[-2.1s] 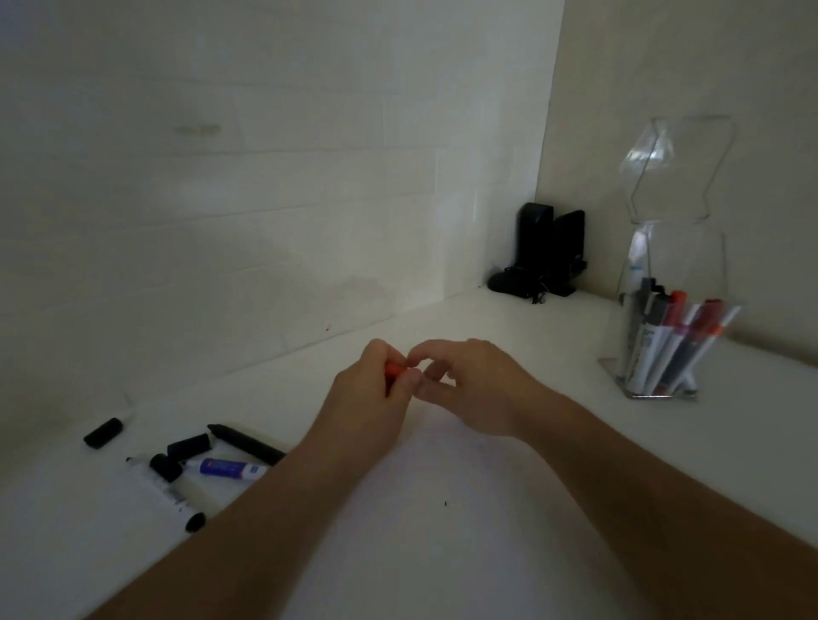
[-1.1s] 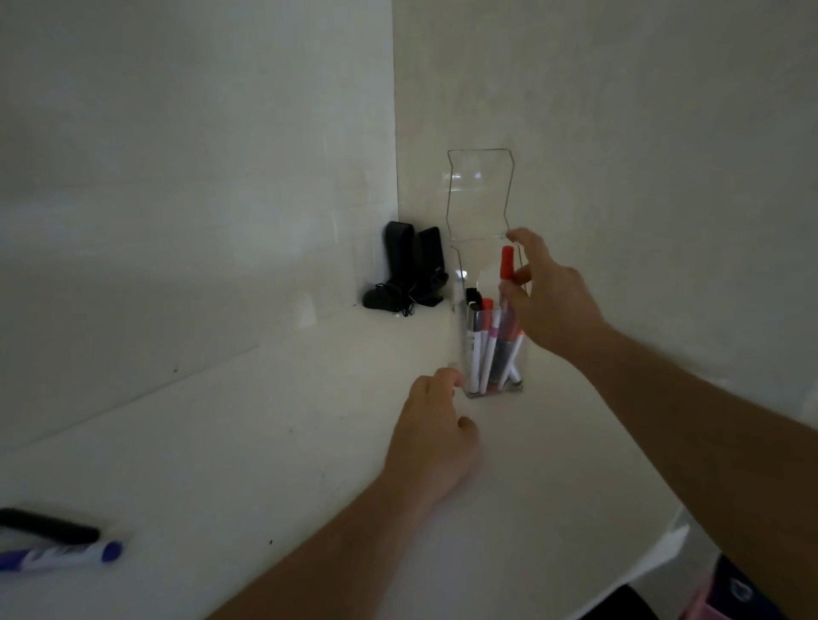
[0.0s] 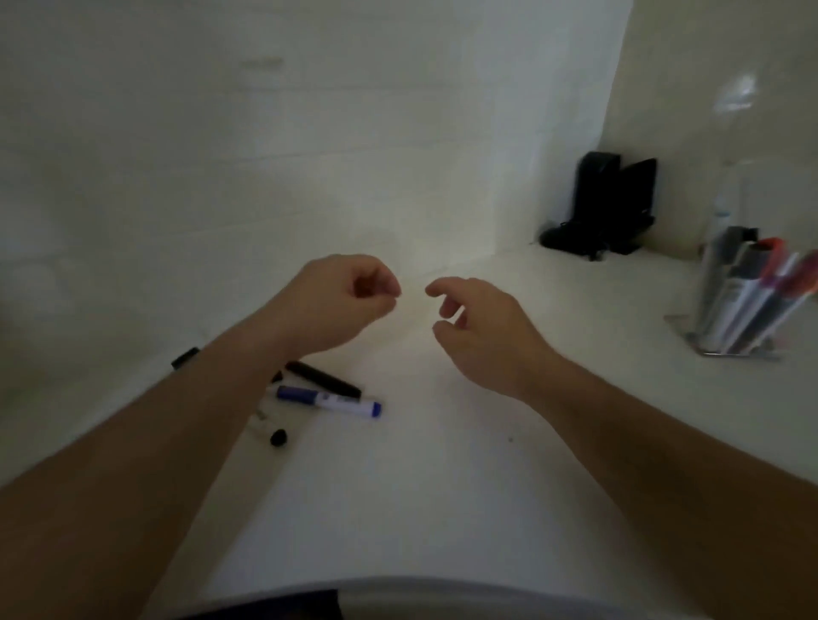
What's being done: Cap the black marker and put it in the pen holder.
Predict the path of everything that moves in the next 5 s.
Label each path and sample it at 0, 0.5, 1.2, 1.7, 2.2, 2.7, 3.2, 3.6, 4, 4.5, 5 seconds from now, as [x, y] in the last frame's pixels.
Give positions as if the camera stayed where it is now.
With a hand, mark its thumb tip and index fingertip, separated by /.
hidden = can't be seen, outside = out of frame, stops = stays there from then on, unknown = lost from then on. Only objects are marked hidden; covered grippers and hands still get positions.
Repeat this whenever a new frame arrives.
all-black marker: [323, 380] [326, 369] [469, 314] [488, 311] [481, 312] [482, 313] [483, 312] [494, 306] [725, 291] outside [770, 271]
black cap with clip: [265, 376] [265, 376] [327, 287] [432, 297] [438, 304] [440, 307] [441, 303] [458, 296] [674, 242] outside [777, 241]
left hand: [393, 301]/[399, 301] [246, 325]/[239, 330] [329, 286]/[337, 283] [425, 294]/[435, 286] [436, 300]/[446, 295] [435, 310]/[449, 302] [440, 304]/[452, 293] [455, 298]/[458, 277] [629, 290]/[628, 268] [757, 338]/[766, 302] [730, 360]/[721, 288]
right hand: [438, 321]/[423, 290] [308, 362]/[317, 356] [461, 309]/[445, 305] [468, 307]/[469, 316] [467, 310]/[462, 314] [466, 312]/[463, 316] [463, 310]/[460, 316] [477, 300]/[471, 307] [684, 258]/[674, 223] outside outside/[780, 216]

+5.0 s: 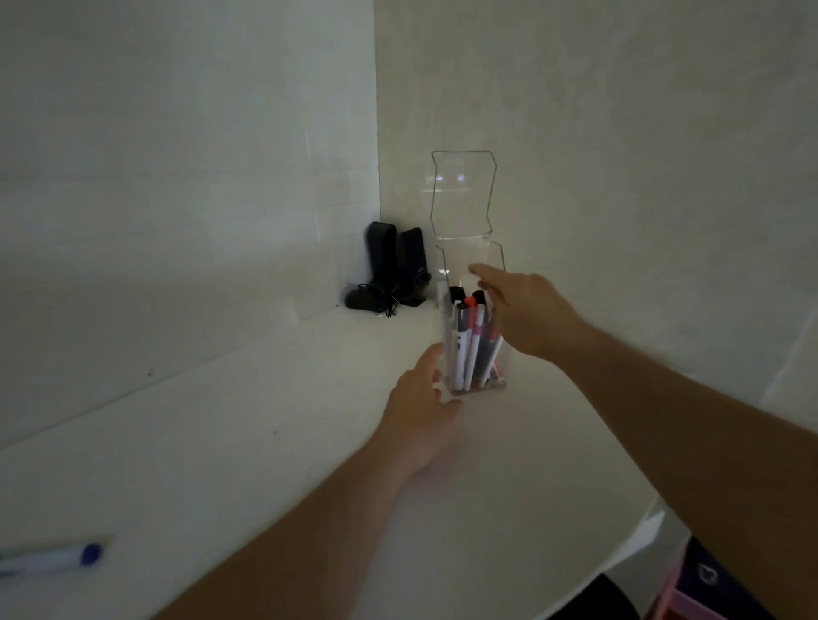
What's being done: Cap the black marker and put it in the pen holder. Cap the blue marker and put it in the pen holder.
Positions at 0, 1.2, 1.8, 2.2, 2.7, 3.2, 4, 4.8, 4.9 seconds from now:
blue and white marker: [36, 561] [54, 511] [213, 408] [312, 364] [278, 384] [261, 387] [270, 384] [261, 396] [258, 400]
black marker cap: hidden outside outside [245, 395] [195, 398] [178, 390] [224, 386] [230, 402] [229, 405]
left hand: [458, 400]/[445, 340] outside outside/[5, 435] [239, 398]/[245, 391] [192, 394]/[209, 395] [162, 387]/[184, 374] [199, 392]/[211, 382] [215, 404]/[222, 402] [213, 403]/[219, 403]
right hand: [498, 299]/[475, 278] [51, 514]/[62, 508] [216, 402]/[219, 416] [307, 359]/[300, 357] [280, 376]/[271, 382] [264, 383]/[254, 381] [256, 387]/[258, 369] [262, 388]/[256, 386] [260, 390]/[253, 389]

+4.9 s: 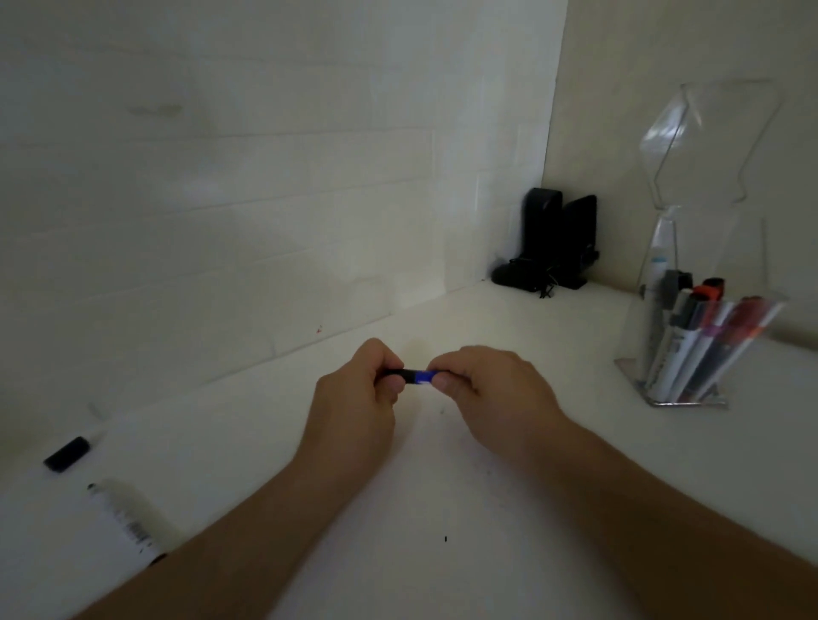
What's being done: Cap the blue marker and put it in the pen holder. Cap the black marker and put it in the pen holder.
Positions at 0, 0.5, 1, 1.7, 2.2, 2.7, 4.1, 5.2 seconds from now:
blue and white marker: [436, 377] [444, 388] [754, 227] [742, 291] [705, 337] hidden hidden hidden
black marker cap: [401, 376] [405, 389] [778, 154] [752, 244] [717, 280] hidden hidden hidden
white marker with black tip: [128, 524] [128, 524] [128, 524] [128, 524] [128, 524] [128, 524] [458, 356] [451, 362]
black marker cap: [68, 454] [68, 454] hidden hidden hidden hidden [376, 347] [371, 368]
left hand: [392, 373]/[401, 374] [406, 402]/[406, 388] [604, 369]/[617, 344] [752, 321]/[718, 296] [702, 323]/[724, 296] [242, 373]/[259, 367] [383, 363]/[383, 343] [370, 398]/[385, 358]
right hand: [436, 367]/[424, 363] [431, 387]/[417, 368] [750, 202]/[773, 130] [737, 266]/[757, 234] [766, 283]/[724, 263] [371, 415]/[333, 406] [458, 352]/[459, 364] [452, 355]/[449, 364]

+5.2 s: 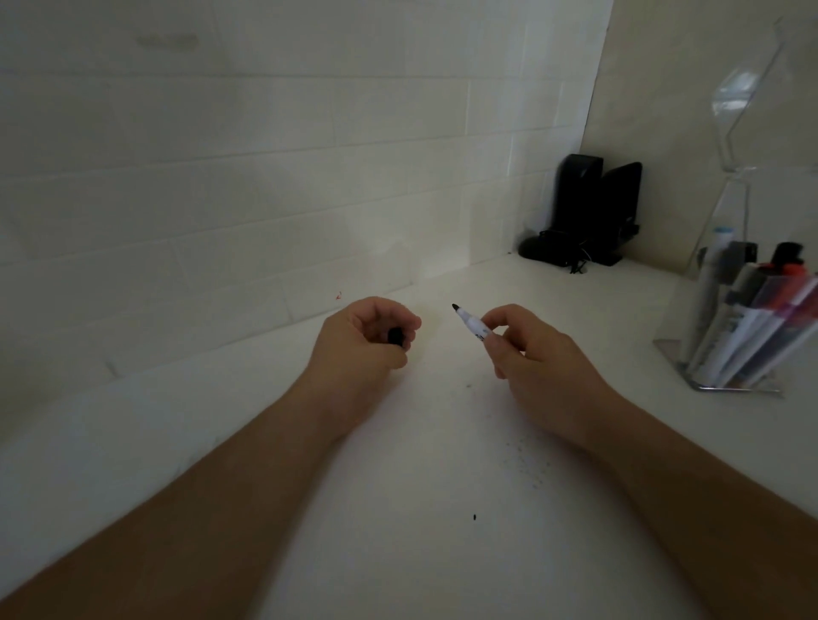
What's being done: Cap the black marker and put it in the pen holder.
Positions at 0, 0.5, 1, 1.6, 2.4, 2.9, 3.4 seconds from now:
white marker with black tip: [484, 332] [477, 337] [478, 338] [483, 338] [476, 354] [463, 355] [542, 336]
black marker cap: [395, 336] [403, 319] [411, 311] [422, 310] [448, 349] [437, 349] [490, 330]
left hand: [393, 368]/[411, 326] [416, 332]/[412, 300] [406, 310]/[407, 298] [409, 306]/[423, 310] [438, 330]/[441, 350] [424, 335]/[438, 346] [518, 340]/[517, 330]
right hand: [485, 325]/[479, 335] [477, 331]/[470, 332] [474, 332]/[471, 338] [474, 333]/[472, 334] [483, 342]/[490, 373] [468, 341]/[461, 356] [517, 327]/[514, 348]

